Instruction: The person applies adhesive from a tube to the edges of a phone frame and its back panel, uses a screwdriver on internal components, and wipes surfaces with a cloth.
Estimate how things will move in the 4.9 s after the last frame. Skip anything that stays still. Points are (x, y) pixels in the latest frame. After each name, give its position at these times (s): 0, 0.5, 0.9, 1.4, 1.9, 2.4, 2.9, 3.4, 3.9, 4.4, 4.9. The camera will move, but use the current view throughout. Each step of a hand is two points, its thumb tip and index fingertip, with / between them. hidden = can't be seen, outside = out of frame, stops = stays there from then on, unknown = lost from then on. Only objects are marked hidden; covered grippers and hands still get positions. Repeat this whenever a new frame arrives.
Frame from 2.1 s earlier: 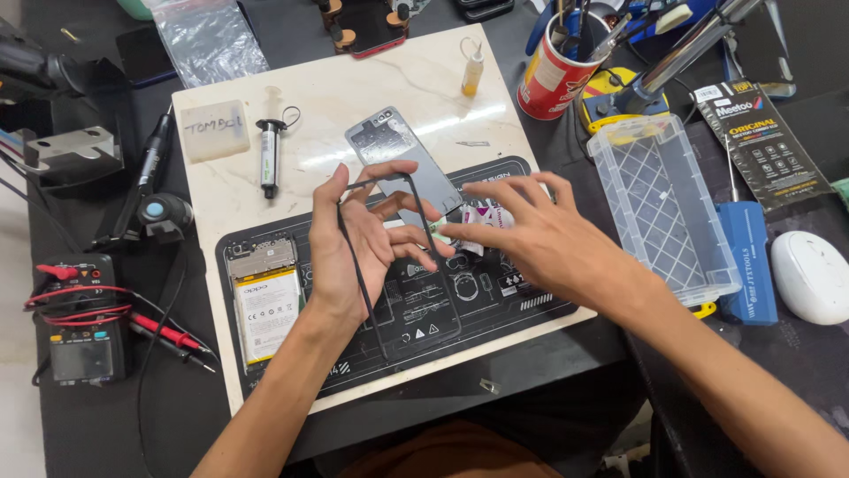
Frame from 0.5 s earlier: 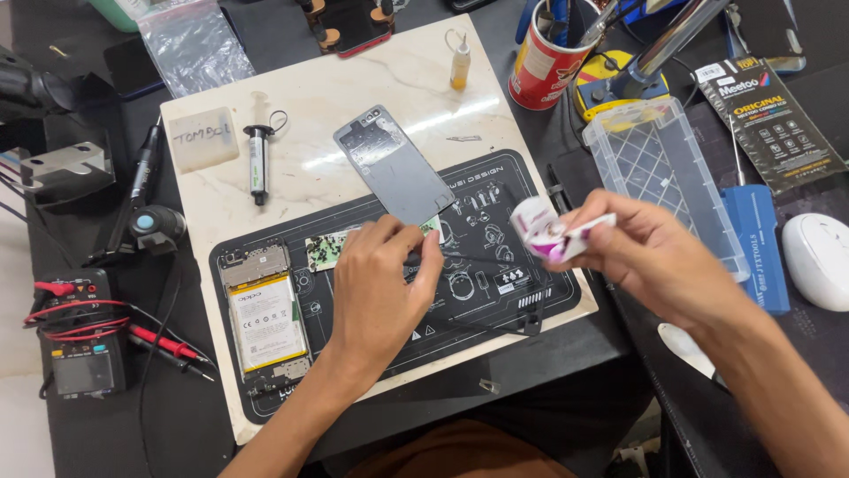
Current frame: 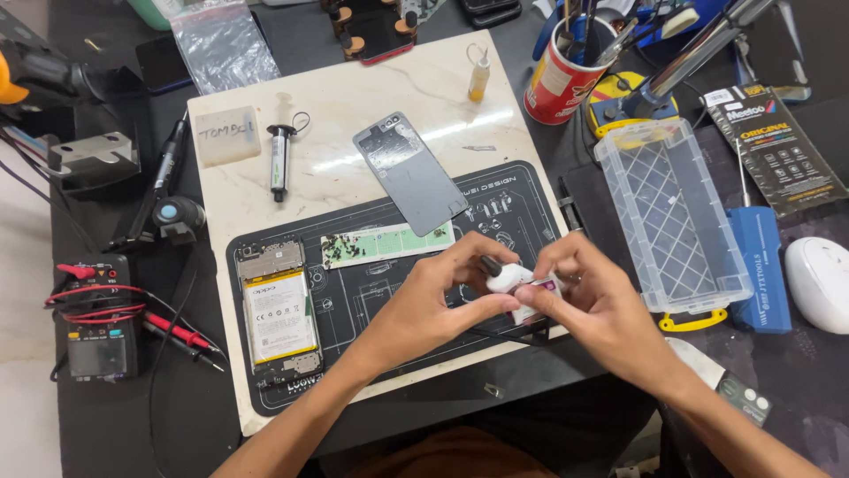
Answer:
black phone frame: (494, 332) (494, 332) (494, 332) (494, 332) (494, 332) (494, 332) (494, 332) (494, 332) (504, 307) (490, 300) (451, 254)
white and purple glue tube: (523, 288) (512, 294) (514, 290) (531, 280) (541, 259) (572, 236) (556, 234) (540, 215) (543, 225) stops
blue electric screwdriver tool: (759, 268) (759, 268) (759, 268) (759, 268) (759, 268) (759, 268) (759, 268) (759, 268) (750, 265) (763, 275) (805, 296)
left hand: (515, 308)/(511, 268) (489, 279)/(513, 269) (486, 285)/(511, 269) (483, 289)/(508, 262) (515, 258)/(503, 258) (526, 234)/(512, 250) (524, 225)/(516, 228) (512, 232)/(500, 223) (511, 351)/(496, 266) (484, 335)/(481, 256) (465, 258)/(483, 269)
right hand: (529, 299)/(536, 280) (523, 328)/(518, 296) (521, 304)/(515, 282) (525, 304)/(507, 267) (536, 287)/(535, 245) (563, 263)/(563, 218) (554, 262)/(545, 220) (623, 231)/(626, 183) (759, 313)/(768, 223) (749, 315)/(789, 225) (806, 315)/(759, 235)

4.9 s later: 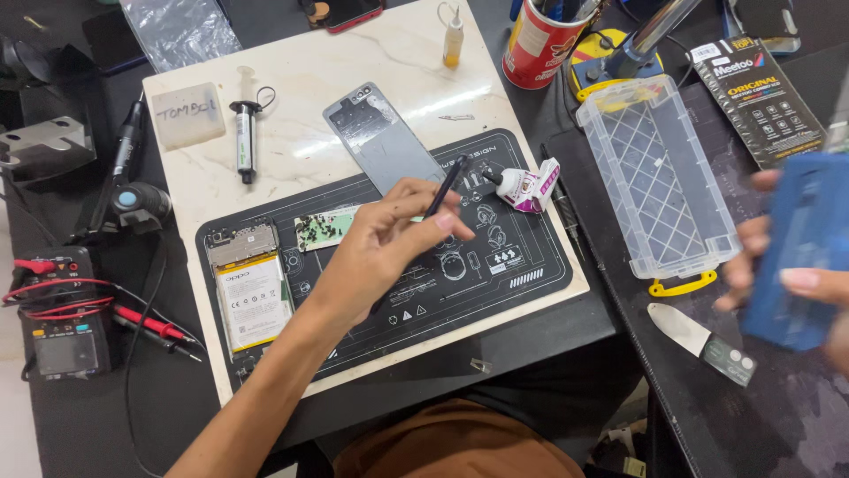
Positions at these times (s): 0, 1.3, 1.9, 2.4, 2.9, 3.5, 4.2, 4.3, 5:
black phone frame: (431, 219) (482, 342) (471, 354) stops
blue electric screwdriver tool: (800, 250) (602, 344) (587, 338) (588, 340) (588, 341) (587, 346) stops
left hand: (445, 222)/(466, 233) (448, 207)/(515, 248) (446, 215)/(528, 280) stops
right hand: (800, 269)/(756, 189) (585, 373)/(587, 325) (561, 363)/(576, 306) (566, 368)/(575, 307) (568, 372)/(577, 310) (569, 376)/(576, 314) (569, 378)/(579, 316) (569, 378)/(579, 316) (572, 383)/(574, 328)

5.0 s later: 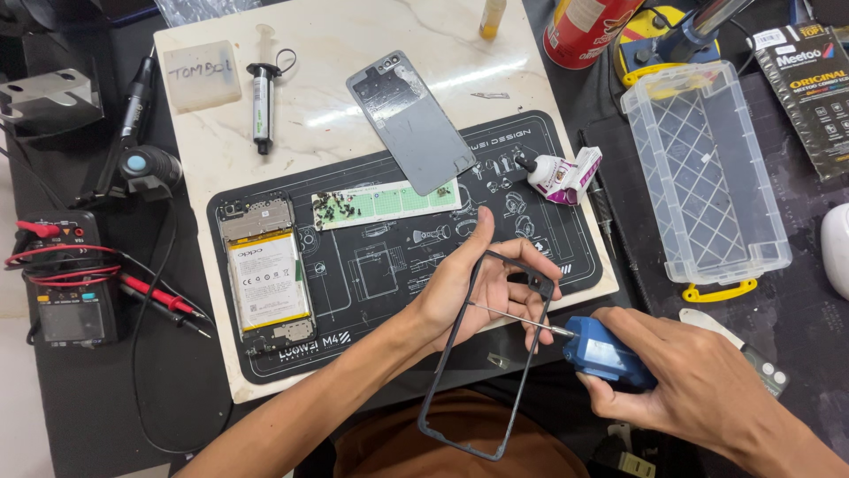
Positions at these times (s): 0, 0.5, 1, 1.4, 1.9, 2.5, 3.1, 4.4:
black phone frame: (484, 355) (491, 351) (493, 343) (492, 345) (491, 347) (491, 347) (509, 338) (513, 326)
blue electric screwdriver tool: (609, 353) (627, 345) (674, 311) (671, 314) (675, 318) (683, 326) (646, 342) (599, 382)
left hand: (476, 205)/(551, 282) (473, 203)/(552, 270) (457, 199)/(565, 258) (460, 200)/(566, 250) (457, 202)/(566, 248) (460, 204)/(565, 253) (449, 206)/(550, 242) (544, 282)/(535, 238)
right hand: (588, 383)/(593, 326) (607, 372)/(622, 312) (647, 336)/(671, 278) (640, 336)/(661, 285) (652, 342)/(666, 287) (652, 356)/(677, 292) (620, 359)/(633, 322) (579, 386)/(578, 374)

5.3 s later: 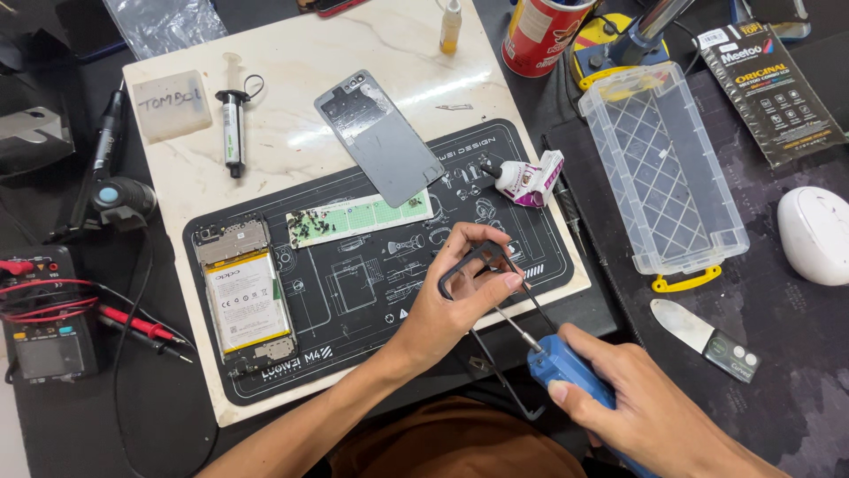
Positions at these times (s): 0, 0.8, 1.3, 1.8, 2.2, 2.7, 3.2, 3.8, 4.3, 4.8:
black phone frame: (491, 332) (491, 333) (494, 334) (491, 334) (491, 333) (491, 331) (511, 330) (442, 286) (401, 291) (443, 291)
blue electric screwdriver tool: (574, 380) (567, 384) (572, 378) (572, 378) (572, 377) (572, 378) (634, 335) (808, 301) (776, 303) (772, 315)
left hand: (516, 284)/(509, 245) (517, 283)/(512, 246) (520, 284)/(512, 249) (517, 280)/(510, 249) (519, 279)/(511, 247) (515, 275)/(510, 246) (503, 274)/(506, 236) (427, 189)/(461, 178) (454, 219)/(456, 222) (522, 265)/(522, 235)
right hand: (553, 390)/(558, 375) (547, 398)/(559, 381) (547, 387)/(556, 371) (549, 386)/(559, 376) (547, 385)/(557, 377) (552, 389)/(563, 382) (610, 342)/(617, 327) (756, 249)/(842, 260) (730, 266)/(812, 247) (579, 220)/(561, 177)

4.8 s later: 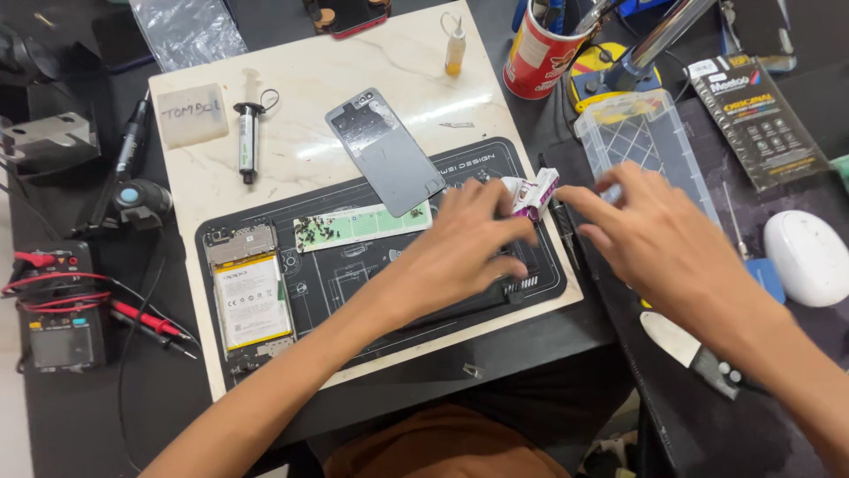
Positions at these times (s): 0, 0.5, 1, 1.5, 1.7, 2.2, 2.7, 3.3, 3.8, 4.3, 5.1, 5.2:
white and purple glue tube: (529, 195) (505, 177) (464, 234) (463, 232) (456, 232) (476, 252) (468, 245) (486, 240) (475, 241) (504, 212) (444, 272) (445, 273)
left hand: (525, 276)/(526, 247) (417, 203)/(423, 197) (457, 250)/(477, 208) (447, 251)/(466, 205) (439, 246)/(454, 196) (457, 262)/(464, 243) (434, 259)/(444, 227) (443, 250)/(452, 224) (441, 226)/(436, 252) (437, 230)/(421, 231) (435, 348)/(381, 269) (438, 344)/(383, 269)
right hand: (581, 235)/(565, 193) (534, 203)/(537, 184) (473, 265)/(469, 250) (469, 273)/(468, 239) (469, 292)/(458, 248) (481, 281)/(477, 248) (456, 285)/(451, 223) (475, 268)/(470, 224) (467, 268)/(452, 223) (497, 239)/(486, 201) (445, 283)/(413, 245) (448, 283)/(414, 247)

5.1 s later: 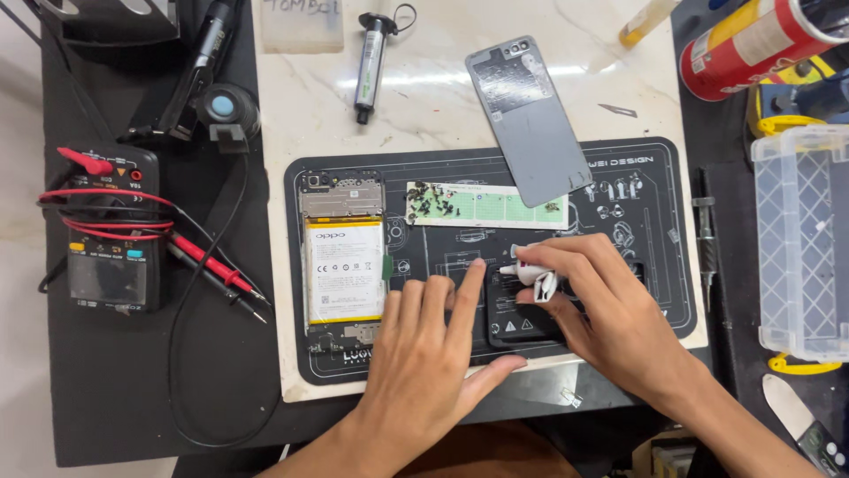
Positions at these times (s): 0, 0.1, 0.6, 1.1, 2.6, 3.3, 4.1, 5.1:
white and purple glue tube: (535, 279) (533, 279) (523, 281) (524, 284) (536, 283) (544, 285) (556, 286) (571, 285)
right hand: (543, 298)/(526, 250) (546, 297)/(525, 252) (528, 295)/(517, 254) (532, 297)/(519, 256) (542, 296)/(529, 258) (552, 298)/(537, 259) (565, 300)/(552, 259) (574, 299)/(567, 260)

